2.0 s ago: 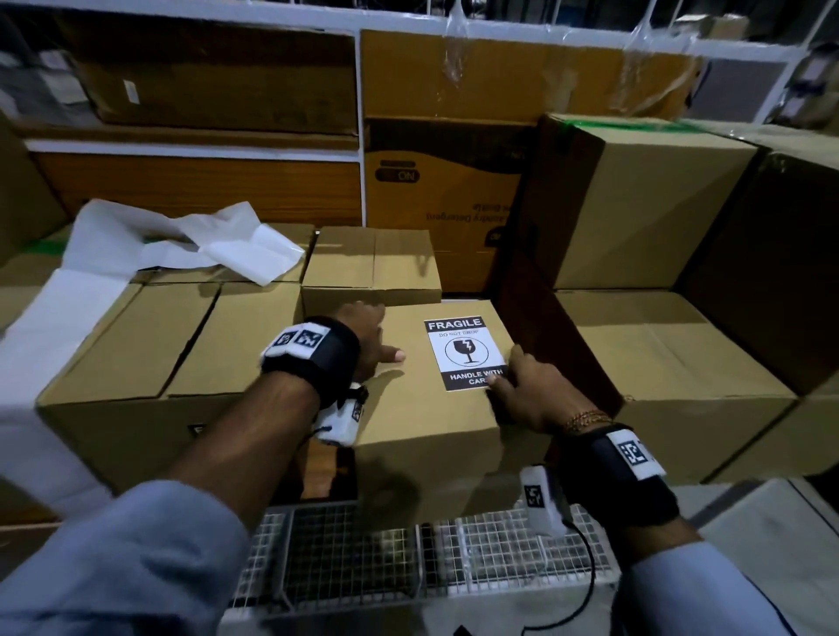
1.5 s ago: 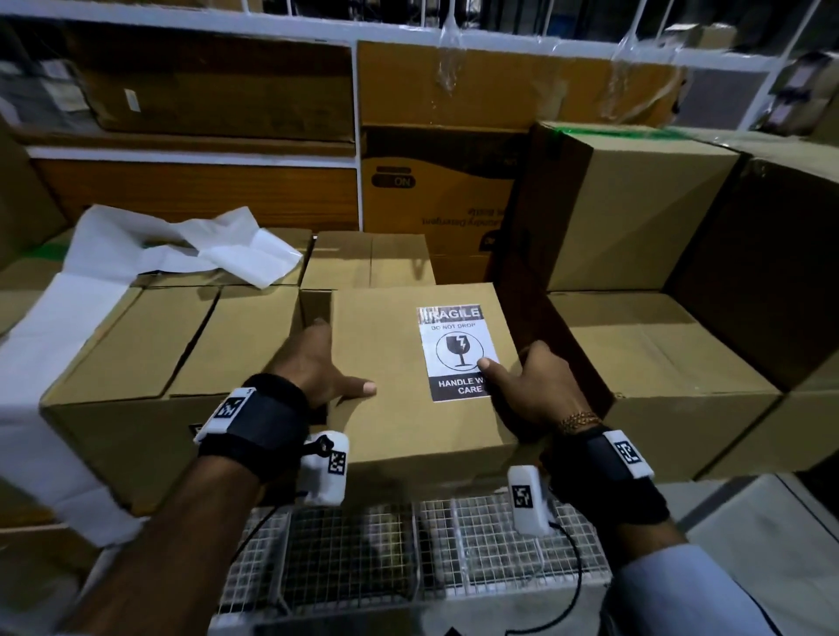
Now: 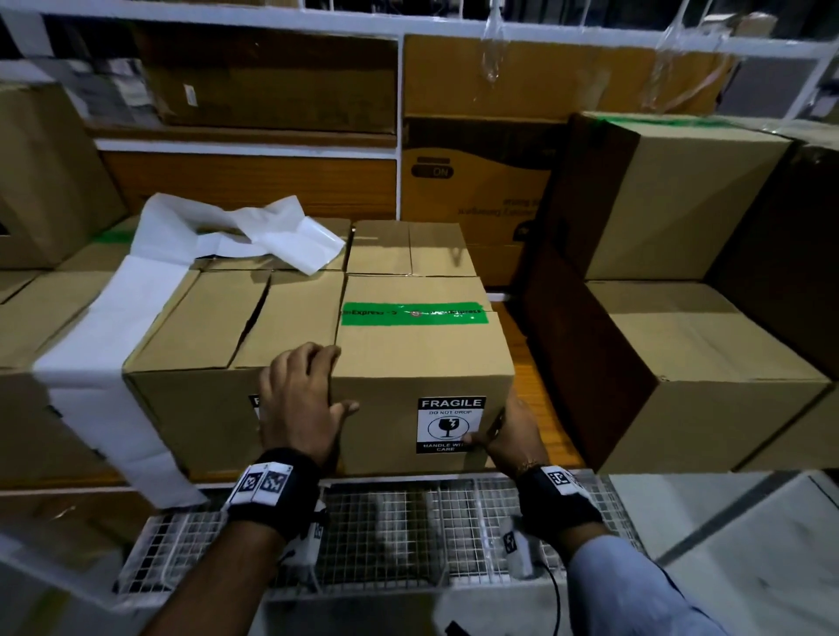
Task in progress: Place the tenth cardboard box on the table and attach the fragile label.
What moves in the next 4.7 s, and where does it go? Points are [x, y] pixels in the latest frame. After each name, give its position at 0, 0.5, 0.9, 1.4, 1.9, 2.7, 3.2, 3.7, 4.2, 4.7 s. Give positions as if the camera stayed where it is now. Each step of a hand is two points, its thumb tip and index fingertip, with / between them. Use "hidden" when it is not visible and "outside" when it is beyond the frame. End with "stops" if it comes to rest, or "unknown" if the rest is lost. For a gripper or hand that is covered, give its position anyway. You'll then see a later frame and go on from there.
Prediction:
cardboard box with green tape and fragile sticker: [419, 374] [430, 371] [270, 297] stops
plain cardboard box with green tape: [669, 199] [669, 199] [669, 199] [669, 199] [669, 199] [668, 179] [608, 166] [327, 195] [339, 191] [327, 213]
left hand: [356, 410]/[332, 355] [385, 397]/[366, 326] [569, 321]/[588, 293] [691, 307]/[659, 277] [655, 173]/[649, 112] [644, 144]/[634, 88] [595, 85]/outside [229, 163]/[124, 41] [233, 89]/[232, 63] [153, 123]/[174, 137]
right hand: [461, 445]/[484, 398] [485, 442]/[508, 384] [670, 341]/[669, 334] [792, 308]/[781, 298] [723, 156]/[792, 112] [740, 137]/[821, 80] [709, 98]/outside [386, 174]/[394, 46] [347, 159]/[359, 105] [309, 103]/[336, 130]

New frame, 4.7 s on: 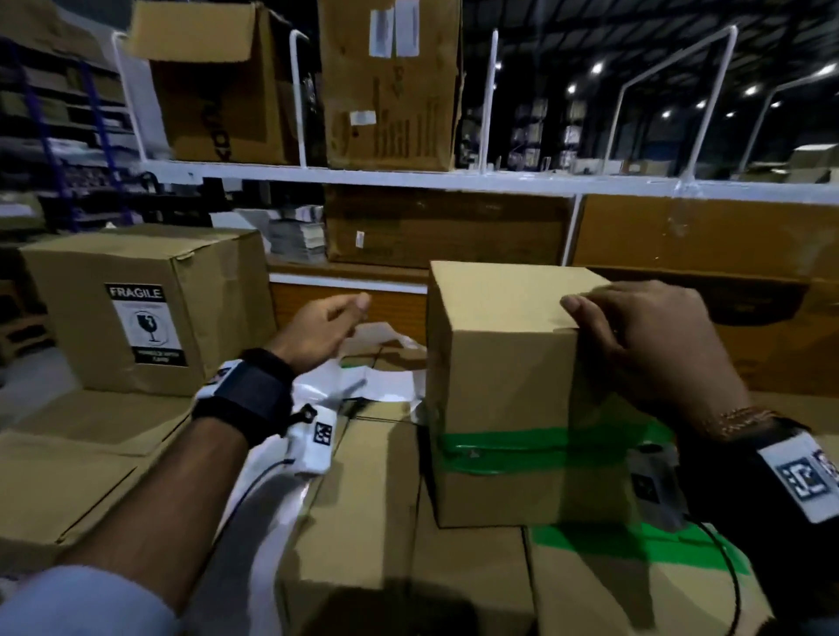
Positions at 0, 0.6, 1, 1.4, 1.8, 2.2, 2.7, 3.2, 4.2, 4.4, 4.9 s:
plain cardboard box with green tape: [531, 393] [425, 363] stops
long white strip of label backing paper: [334, 387] [309, 382] [278, 387] [311, 398] [345, 391] [361, 383] [367, 374] [318, 341] [335, 338] [340, 321] [349, 352]
black and white fragile label: hidden hidden hidden hidden hidden hidden hidden hidden [171, 435] [176, 428] [181, 460]
left hand: [368, 294]/[370, 297] [316, 383]/[292, 366] [300, 366]/[300, 347] [321, 389]/[345, 373] [326, 404]/[323, 378] [322, 407]/[305, 395] [315, 378]/[304, 382] [278, 325]/[273, 326] [192, 371]/[201, 363] [196, 364]/[208, 352] [205, 409]/[221, 384]
right hand: [568, 294]/[568, 311] [282, 373]/[303, 363] [299, 381]/[321, 356] [291, 425]/[348, 361] [366, 410]/[377, 344] [383, 385]/[393, 357] [381, 400]/[393, 391] [330, 365]/[355, 332] [305, 334]/[307, 339] [312, 337]/[318, 330] [247, 349]/[252, 344]

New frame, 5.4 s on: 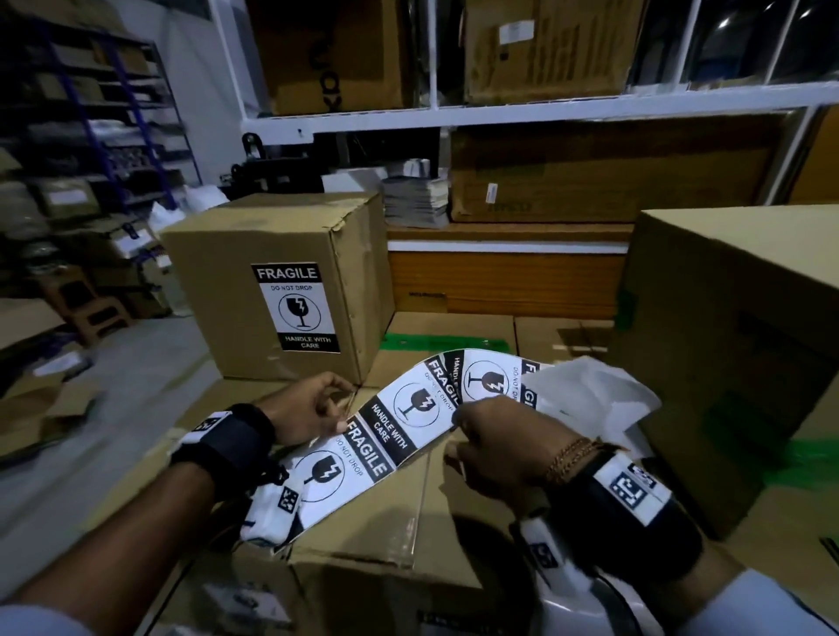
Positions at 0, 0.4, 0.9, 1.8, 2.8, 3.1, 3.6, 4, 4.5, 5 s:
long white strip of label backing paper: [570, 391] [564, 391] [554, 390] [550, 394] [537, 393] [540, 395] [537, 394] stops
black and white fragile label: [325, 475] [323, 449] [350, 444] [357, 441] [355, 434] [355, 432] [304, 443] [253, 427] [189, 391] [149, 321]
left hand: [346, 427]/[351, 392] [343, 435]/[350, 401] [373, 470]/[370, 433] [375, 457]/[366, 439] [371, 444]/[356, 446] [348, 440]/[334, 453] [284, 427]/[275, 444] [196, 414]/[198, 434] [73, 343]/[94, 362] [115, 304]/[136, 327]
right hand: [450, 446]/[458, 427] [445, 438]/[456, 437] [405, 478]/[387, 443] [411, 477]/[399, 459] [419, 472]/[393, 459] [418, 474]/[390, 455] [415, 480]/[382, 463] [412, 476]/[381, 459] [405, 479]/[395, 459] [384, 449]/[401, 425]

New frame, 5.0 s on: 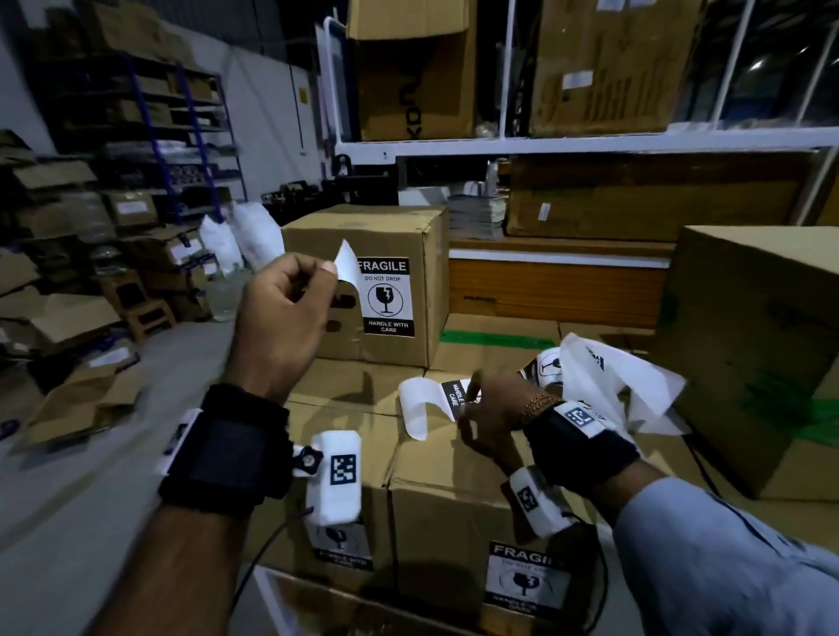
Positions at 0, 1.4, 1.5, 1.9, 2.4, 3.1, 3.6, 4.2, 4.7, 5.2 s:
plain cardboard box with green tape: [758, 354] [758, 354] [758, 354] [739, 367] [739, 370] [765, 354] [796, 351] outside outside outside
long white strip of label backing paper: [587, 374] [678, 415] stops
black and white fragile label: [347, 273] outside outside outside outside outside outside outside outside outside
left hand: [329, 260]/[340, 276] outside outside outside outside outside outside outside outside outside
right hand: [462, 411]/[473, 395] outside outside outside outside outside outside outside outside outside

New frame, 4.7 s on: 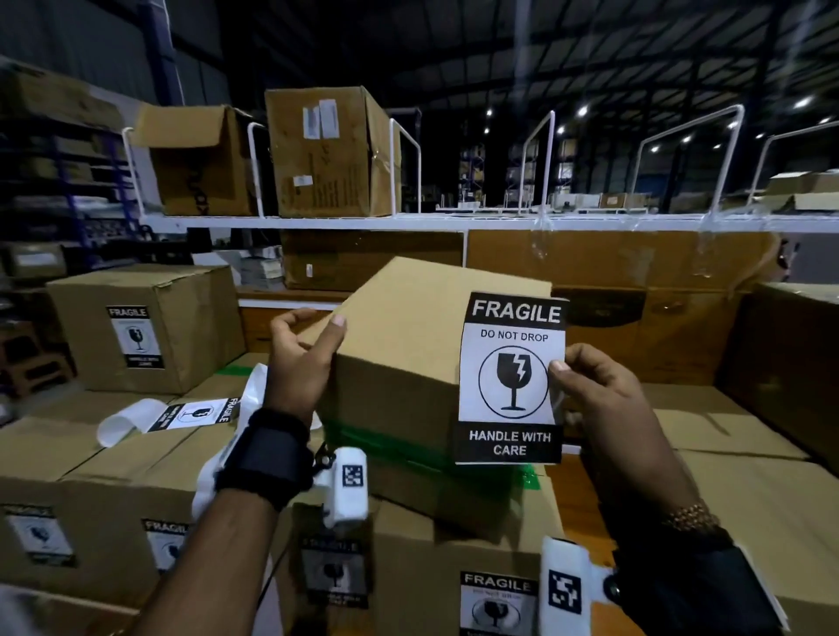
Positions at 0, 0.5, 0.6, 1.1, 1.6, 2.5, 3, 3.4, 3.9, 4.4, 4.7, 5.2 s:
plain cardboard box with green tape: [426, 387] [422, 407] [429, 406] [448, 405] [464, 411] [457, 392] [457, 392] [457, 392] [448, 407] [504, 370] [612, 373] [770, 434]
black and white fragile label: [513, 379] [547, 339] [551, 325] [546, 314] [555, 317] [468, 285] [461, 299] [456, 304] [483, 290] [598, 260] [748, 273] outside
left hand: [338, 313]/[312, 311] [361, 309]/[316, 309] [413, 338]/[357, 322] [512, 364]/[435, 328] [383, 320]/[373, 304] [430, 261]/[424, 262] [427, 284]/[418, 279] [432, 286]/[412, 280] [399, 319]/[363, 340] [413, 240]/[418, 277] [503, 220]/[511, 265] [612, 247]/[629, 292]
right hand: [555, 358]/[540, 368] [579, 331]/[567, 336] [579, 325]/[564, 327] [572, 312]/[565, 316] [574, 282]/[571, 297] [471, 263]/[470, 259] [487, 295]/[481, 299] [485, 293]/[482, 295] [512, 287]/[507, 292] [635, 273]/[631, 271] [805, 288]/[799, 288] outside

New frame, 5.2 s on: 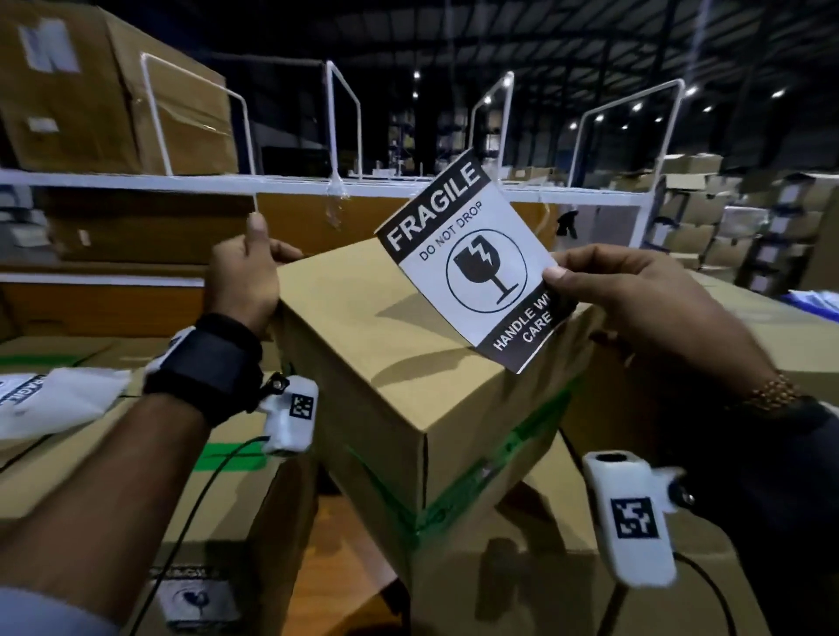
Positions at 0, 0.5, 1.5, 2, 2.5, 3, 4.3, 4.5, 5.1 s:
plain cardboard box with green tape: [426, 400] [233, 370] [165, 381] stops
black and white fragile label: [482, 265] [263, 212] [172, 253] [125, 259] [141, 272] [140, 269] [161, 290] stops
left hand: [254, 209]/[297, 261] outside/[74, 217] [24, 227]/[51, 273] [40, 170]/[92, 249] [100, 249]/[93, 265] [102, 250]/[97, 264] [123, 274]/[118, 267] [123, 277]/[118, 268] [123, 278]/[110, 259]
right hand: [552, 268]/[543, 272] [322, 222]/[315, 227] [211, 243]/[211, 248] [172, 248]/[177, 259] [168, 262]/[177, 268] [179, 262]/[182, 274] [192, 278]/[202, 289] [191, 280]/[202, 289] [191, 282]/[211, 282]

